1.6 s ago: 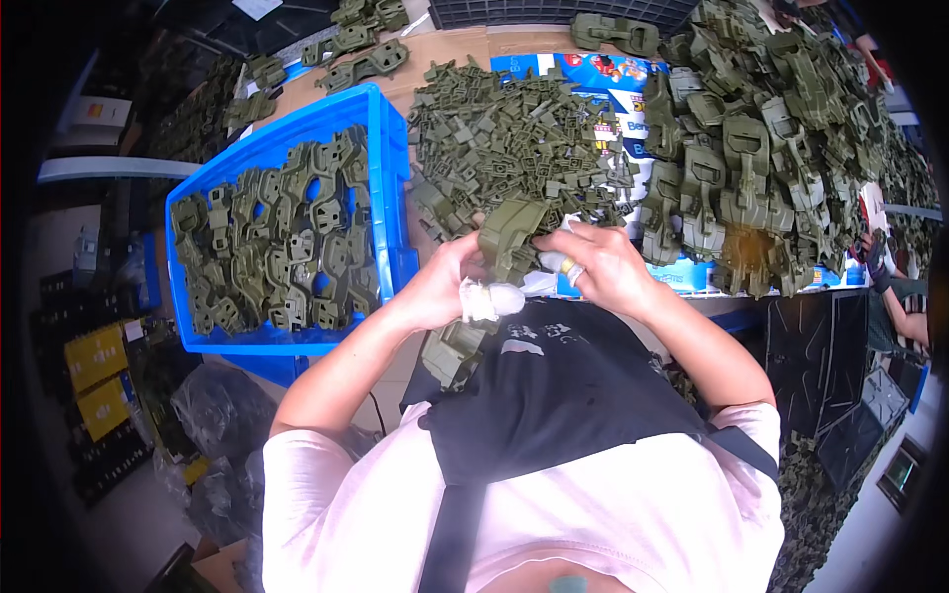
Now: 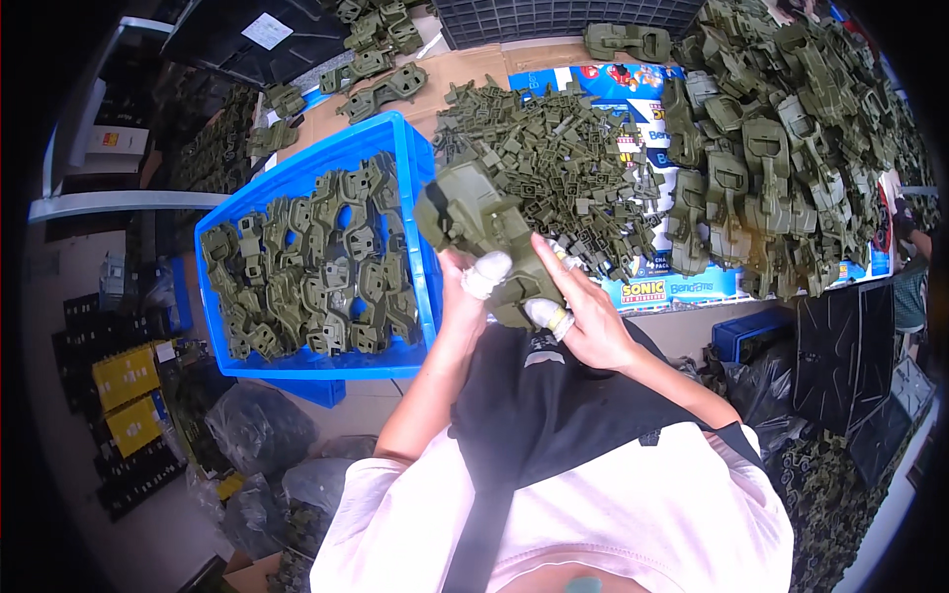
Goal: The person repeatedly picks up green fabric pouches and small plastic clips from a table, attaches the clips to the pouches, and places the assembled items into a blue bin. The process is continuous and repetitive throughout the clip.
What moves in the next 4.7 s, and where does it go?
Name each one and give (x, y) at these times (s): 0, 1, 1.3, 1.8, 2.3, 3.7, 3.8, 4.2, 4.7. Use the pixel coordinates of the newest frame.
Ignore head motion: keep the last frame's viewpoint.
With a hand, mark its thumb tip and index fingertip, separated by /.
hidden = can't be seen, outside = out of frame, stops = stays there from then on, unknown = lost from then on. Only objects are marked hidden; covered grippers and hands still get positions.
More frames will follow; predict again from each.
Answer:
green plastic toy chassis: (460, 255) (452, 266) (451, 265) (447, 267) (445, 269) (499, 258) (508, 265) (520, 275) (554, 310)
green plastic toy body shell: (489, 237) (481, 248) (481, 251) (458, 249) (457, 241) (562, 147) stops
left hand: (497, 251)/(458, 222) (478, 268)/(443, 237) (478, 269)/(444, 247) (460, 252)/(441, 220) (431, 259)/(440, 219) (471, 221)/(513, 227) (484, 225)/(522, 229) (500, 236)/(536, 243) (560, 258)/(577, 261)
right hand: (534, 311)/(539, 237) (534, 323)/(530, 251) (542, 331)/(530, 260) (527, 334)/(510, 266) (540, 308)/(544, 236) (652, 254)/(654, 246) (646, 263)/(650, 249) (644, 250)/(647, 242) (610, 348)/(580, 335)

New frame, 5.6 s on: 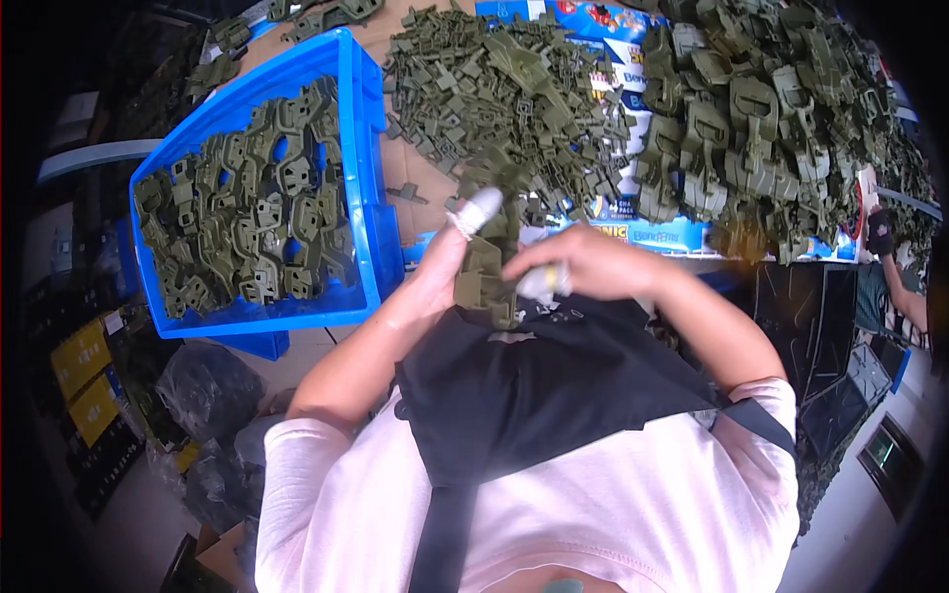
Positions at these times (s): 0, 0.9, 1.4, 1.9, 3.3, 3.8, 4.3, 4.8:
green plastic toy chassis: (489, 245) (409, 162) (487, 231) (499, 273) (527, 265) (543, 188) outside outside
green plastic toy body shell: (528, 77) (430, 145) (506, 219) (518, 267) (539, 243) (543, 188) outside outside
left hand: (484, 194)/(511, 202) (441, 156)/(402, 124) (502, 244)/(517, 148) (495, 300)/(538, 228) (524, 279)/(531, 192) (491, 242)/(471, 144) outside (246, 54)/(215, 21)
right hand: (534, 294)/(512, 275) (488, 219)/(494, 159) (531, 246)/(525, 181) (540, 295)/(525, 242) (553, 290)/(530, 170) (610, 221)/(621, 137) (527, 31)/(534, 15) (517, 45)/(502, 23)

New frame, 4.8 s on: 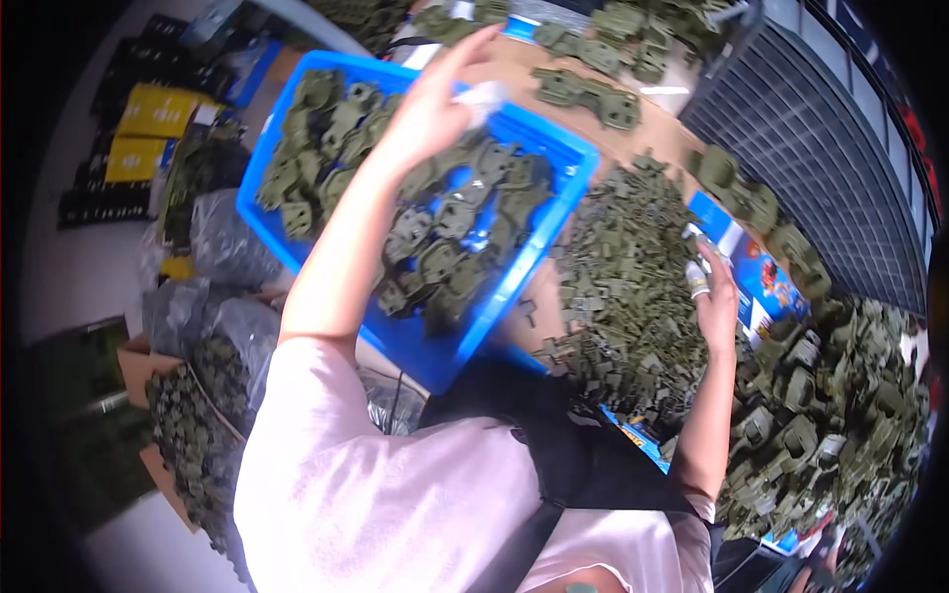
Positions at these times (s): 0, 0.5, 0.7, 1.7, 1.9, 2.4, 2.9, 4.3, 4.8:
green plastic toy chassis: hidden (482, 181) (441, 185) (501, 334) (521, 354) (526, 364) (548, 419) (551, 406) (556, 436)
green plastic toy body shell: hidden (483, 175) (448, 169) (621, 350) (632, 326) stops
small green plastic clip: hidden hidden hidden hidden hidden hidden hidden (574, 461) (548, 465)
left hand: (500, 99)/(496, 31) (475, 222)/(468, 173) (413, 203)/(437, 173) (471, 333)/(519, 355) (495, 355)/(544, 339) (529, 342)/(560, 336) (556, 433)/(600, 390) (574, 376)/(584, 391) (595, 422)/(599, 425)
right hand: (694, 271)/(700, 243) (642, 251)/(652, 218) (574, 315)/(579, 281) (595, 404)/(643, 347) (670, 349)/(703, 335) (698, 389)/(713, 384) (610, 441)/(609, 421) (584, 487)/(583, 472) (574, 488)/(553, 466)

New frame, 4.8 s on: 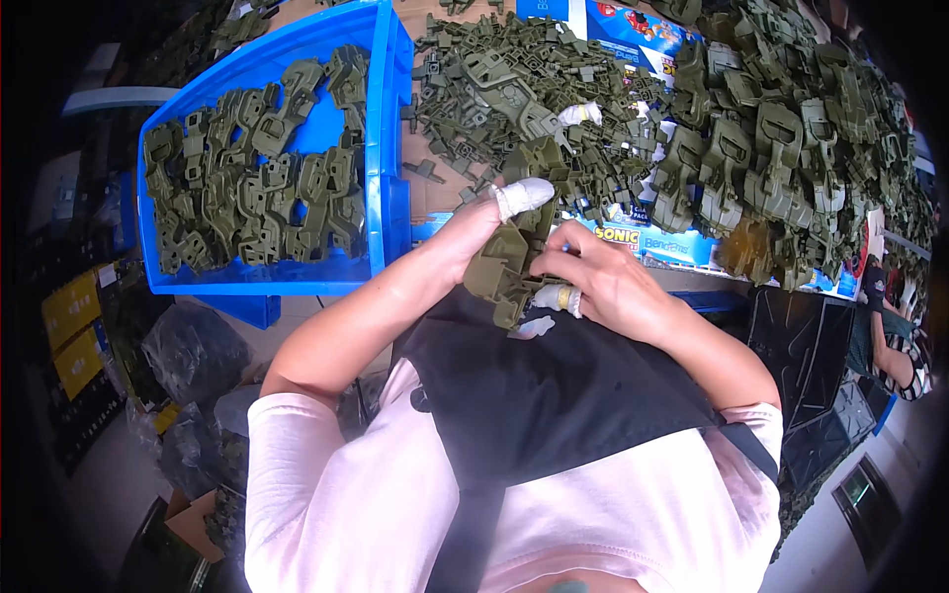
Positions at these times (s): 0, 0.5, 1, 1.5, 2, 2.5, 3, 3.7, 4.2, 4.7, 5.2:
green plastic toy chassis: (516, 237) (511, 258) (422, 165) (447, 157) (416, 150) (513, 239) (522, 258) (485, 250) (533, 201) (561, 200) (619, 28)
green plastic toy body shell: (516, 98) (516, 98) (517, 88) (519, 124) (443, 142) (536, 234) (541, 256) (485, 242) (537, 195) (562, 196) (619, 26)
left hand: (542, 188)/(553, 197) (530, 214)/(542, 218) (413, 144)/(408, 121) (461, 147)/(412, 116) (448, 154)/(422, 125) (520, 265)/(553, 196) (520, 280)/(554, 221) (489, 280)/(489, 193) (525, 255)/(468, 111) (501, 255)/(494, 132) (573, 53)/outside
right hand: (584, 290)/(537, 274) (562, 308)/(538, 301) (541, 137)/(549, 81) (537, 196)/(565, 131) (528, 200)/(520, 159) (571, 264)/(547, 213) (555, 275)/(548, 229) (496, 276)/(466, 194) (570, 201)/(580, 106) (619, 245)/(647, 153) (681, 125)/(716, 89)

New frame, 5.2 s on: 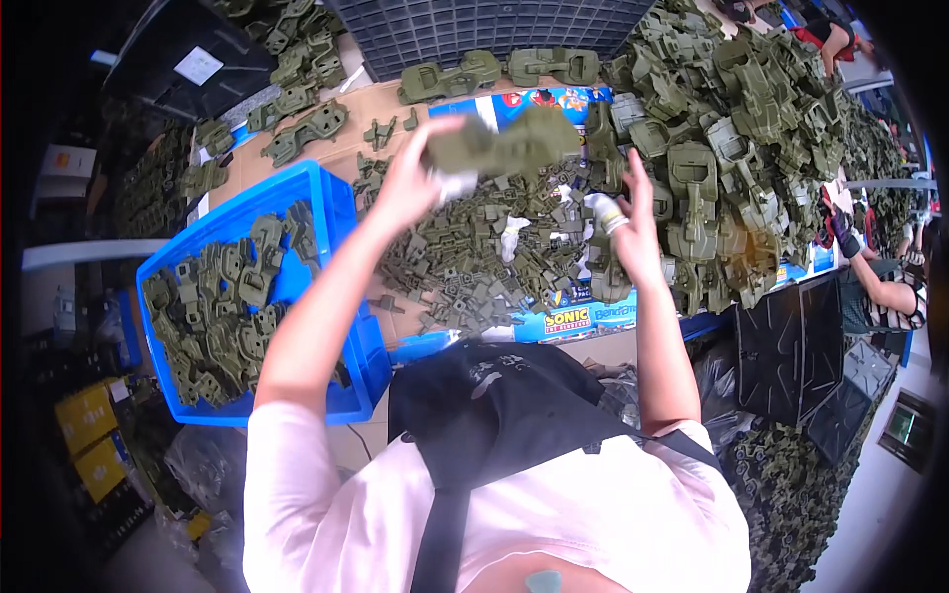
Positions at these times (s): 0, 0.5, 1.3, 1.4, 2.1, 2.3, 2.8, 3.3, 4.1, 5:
green plastic toy chassis: (504, 145) (531, 99) stops
green plastic toy body shell: (504, 142) (531, 97) stops
green plastic toy chassis: (302, 237) (302, 237) (302, 237) (302, 237) (302, 237) (302, 237) (302, 237) (315, 240) (392, 316) (433, 347)
green plastic toy body shell: hidden hidden (301, 247) (301, 247) (301, 247) (301, 247) (301, 247) (312, 236) (411, 290) (465, 230)
left hand: (471, 185)/(465, 127) (475, 133)/(484, 95) (475, 315)/(489, 283) (468, 313)/(488, 288) (463, 322)/(450, 302) (479, 340)/(477, 333) (471, 367)/(464, 348) (335, 266)/(294, 238) (409, 358)/(351, 310) (448, 337)/(453, 291)
right hand: (587, 213)/(611, 163) (516, 250)/(522, 233) (507, 318)/(507, 273) (509, 324)/(503, 279) (500, 374)/(473, 268) (549, 346)/(487, 253) (479, 375)/(456, 277) (487, 287)/(471, 250) (465, 338)/(449, 251) (501, 320)/(493, 298)

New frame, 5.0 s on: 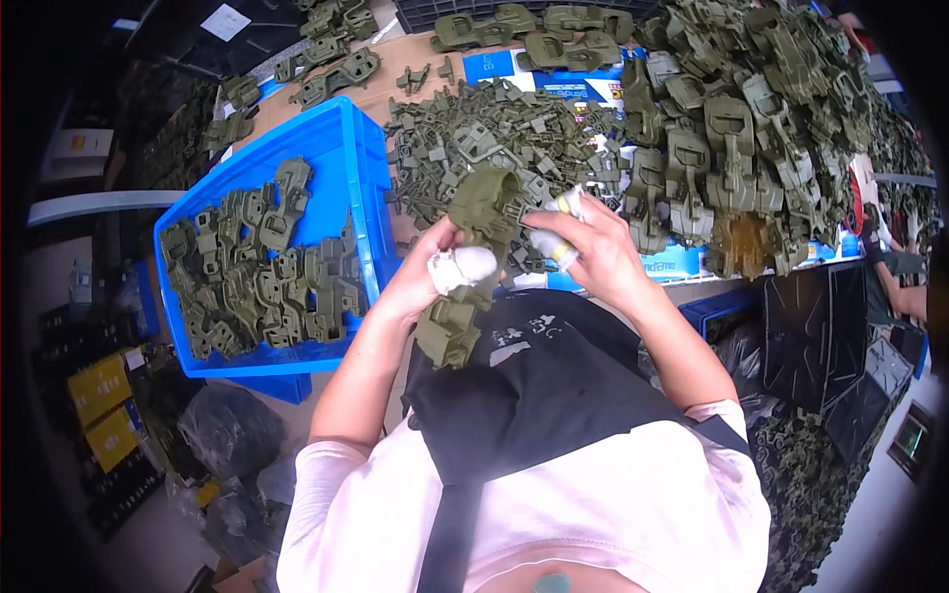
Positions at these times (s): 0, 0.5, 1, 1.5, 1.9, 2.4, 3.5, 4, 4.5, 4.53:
green plastic toy chassis: (469, 270) (465, 292) (430, 250) (469, 282) (487, 292) (483, 297) (399, 242) (496, 295) (500, 314) (499, 315)
green plastic toy body shell: (501, 160) (501, 160) (501, 160) (501, 160) (501, 160) (501, 160) (417, 228) (518, 286) (519, 308) (518, 308)
small green plastic clip: hidden hidden hidden (566, 258) (508, 323) hidden hidden hidden hidden hidden
left hand: (486, 259)/(492, 216) (491, 304)/(491, 241) (430, 225)/(440, 207) (451, 243)/(479, 251) (495, 247)/(506, 249) (493, 255)/(496, 251) (422, 232)/(401, 202) (494, 309)/(519, 231) (494, 335)/(528, 275) (495, 335)/(527, 276)
right hand: (543, 246)/(536, 219) (538, 259)/(517, 243) (588, 218)/(589, 191) (583, 267)/(573, 245) (533, 338)/(520, 320) (535, 343)/(501, 332) (488, 282)/(472, 220) (539, 306)/(521, 246) (539, 326)/(525, 283) (538, 326)/(524, 284)

